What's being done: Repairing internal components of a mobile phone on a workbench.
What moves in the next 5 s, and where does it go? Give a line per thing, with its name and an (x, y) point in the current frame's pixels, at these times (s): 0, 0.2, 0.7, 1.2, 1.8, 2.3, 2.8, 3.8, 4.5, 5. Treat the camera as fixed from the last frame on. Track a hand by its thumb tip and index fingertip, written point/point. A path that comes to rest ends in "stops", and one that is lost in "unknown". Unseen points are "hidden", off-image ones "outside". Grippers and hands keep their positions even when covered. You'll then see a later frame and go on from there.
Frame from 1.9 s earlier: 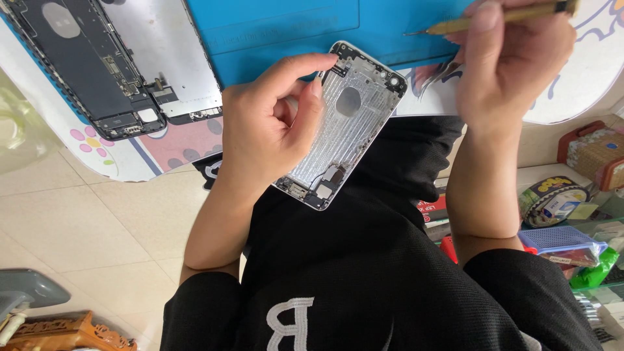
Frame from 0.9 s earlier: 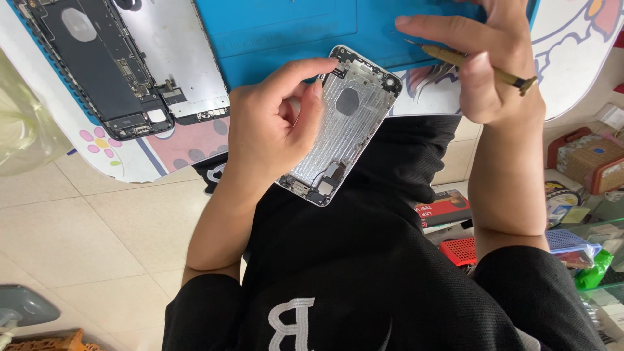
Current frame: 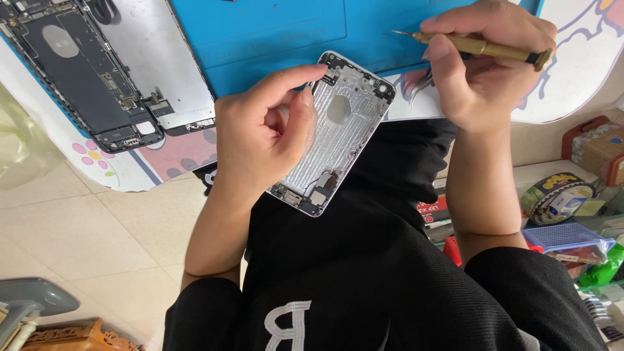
silver phone back housing: (328, 135) (329, 135) (330, 133) (328, 132) (328, 133) (330, 133) (333, 128) (336, 119) stops
brass precision screwdriver: (473, 47) (469, 48) (467, 50) (463, 48) (446, 62) (447, 61) (439, 75) (396, 94) stops
right hand: (439, 43)/(435, 34) (438, 36)/(436, 32) (437, 39)/(435, 38) (432, 38)/(427, 44) (422, 51)/(416, 39) (425, 53)/(415, 40) (437, 74)/(435, 55) (378, 82)/(387, 76) stops

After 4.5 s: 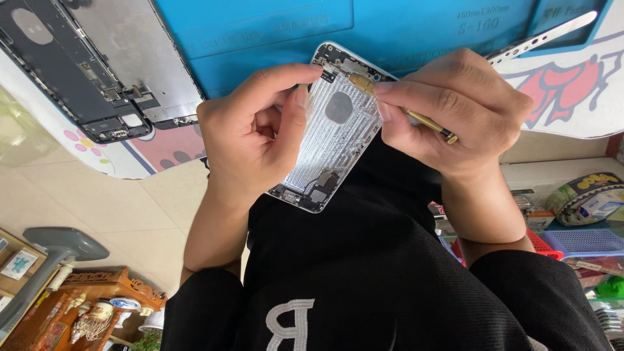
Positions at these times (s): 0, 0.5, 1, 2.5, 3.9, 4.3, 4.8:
silver phone back housing: (329, 130) (328, 129) (328, 129) (312, 152) (314, 147) stops
brass precision screwdriver: (398, 104) (399, 104) (398, 103) (418, 0) (417, 5) stops
left hand: (303, 87)/(308, 78) (302, 87)/(308, 77) (303, 87)/(301, 74) (295, 98)/(313, 88) (300, 94)/(314, 83) stops
right hand: (378, 91)/(388, 82) (379, 90)/(389, 81) (377, 91)/(392, 83) (397, 4)/(386, 16) (365, 37)/(378, 40) (366, 44)/(378, 40) (370, 40)/(381, 36)

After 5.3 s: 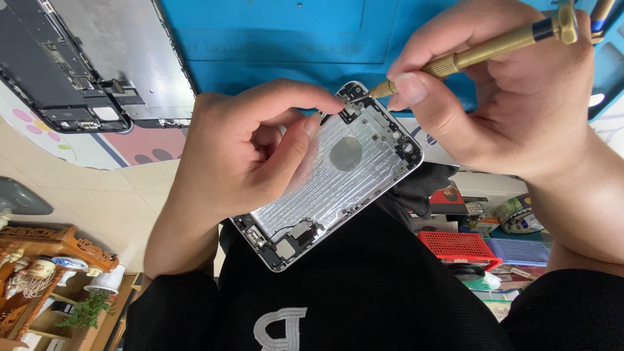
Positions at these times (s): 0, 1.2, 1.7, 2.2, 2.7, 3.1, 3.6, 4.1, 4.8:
brass precision screwdriver: (468, 59) (459, 59) (461, 57) (455, 87) (448, 86) (452, 79) (457, 74) (457, 68) (456, 69)
right hand: (406, 76)/(412, 66) (401, 77)/(409, 65) (399, 77)/(411, 66) (395, 100)/(412, 84) (387, 103)/(405, 87) (391, 98)/(408, 85) (405, 88)/(412, 78) stops

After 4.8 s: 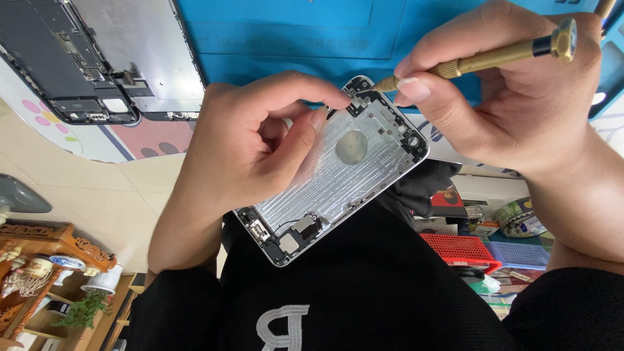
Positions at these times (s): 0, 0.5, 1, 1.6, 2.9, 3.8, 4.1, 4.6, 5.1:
silver phone back housing: (328, 172) (327, 171) (322, 174) (312, 181) (305, 179) stops
brass precision screwdriver: (468, 64) (466, 79) (438, 130) (404, 161) (458, 121) (418, 94) (419, 97) (411, 119) (414, 116)
left hand: (319, 114)/(337, 106) (318, 112)/(335, 104) (315, 115)/(332, 108) (304, 123)/(323, 114) (290, 124)/(310, 114) (300, 117)/(314, 107) stops
right hand: (417, 82)/(427, 71) (406, 90)/(418, 75) (390, 130)/(389, 105) (368, 168)/(400, 163) (439, 143)/(449, 125) (396, 92)/(414, 80) (394, 92)/(413, 83) (378, 117)/(405, 108) (385, 110)/(409, 106)

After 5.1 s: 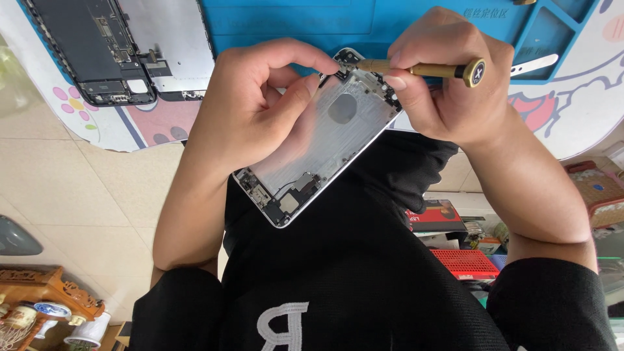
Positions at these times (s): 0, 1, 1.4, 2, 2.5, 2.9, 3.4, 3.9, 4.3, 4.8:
silver phone back housing: (318, 137) (315, 137) (311, 134) (314, 128) stops
brass precision screwdriver: (416, 69) (400, 94) (366, 79) (364, 88) (363, 89) (364, 83) (369, 83) (365, 89) (377, 83) (529, 67)
left hand: (314, 81)/(328, 70) (311, 82)/(315, 60) (309, 76)/(292, 61) (313, 75)/(289, 65) (311, 76)/(285, 67) (313, 75)/(286, 68) (314, 76)/(285, 72) (314, 74)/(285, 72) (313, 69)/(281, 69) (313, 73)/(294, 62)
right hand: (390, 68)/(411, 59) (386, 94)/(398, 89) (375, 98)/(396, 91) (368, 104)/(398, 92) (364, 104)/(405, 95) (369, 102)/(413, 94) (371, 96)/(418, 97) (369, 94)/(401, 97) (379, 86)/(400, 91) (486, 45)/(462, 23)

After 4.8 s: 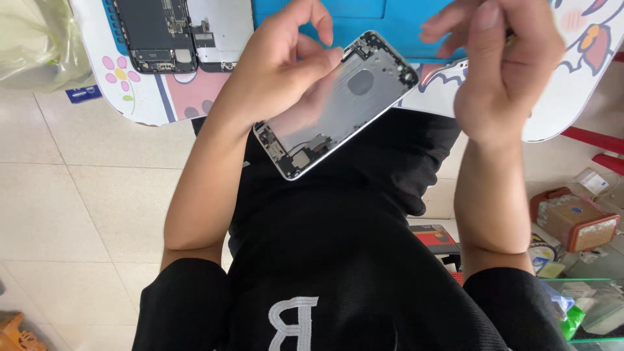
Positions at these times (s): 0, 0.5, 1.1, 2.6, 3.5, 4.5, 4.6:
silver phone back housing: (334, 105) (355, 108) (362, 94) (365, 88) (346, 116) (339, 120) (338, 121)
brass precision screwdriver: (510, 32) outside (437, 1) (437, 15) outside outside outside
left hand: (335, 56)/(321, 45) (355, 61)/(360, 42) (353, 61)/(368, 32) (353, 51)/(366, 38) (350, 69)/(363, 59) (341, 76)/(362, 63) (340, 77)/(363, 64)
right hand: (479, 14)/(458, 7) (414, 121)/outside (403, 131)/(429, 4) (402, 134)/(429, 10) outside outside outside

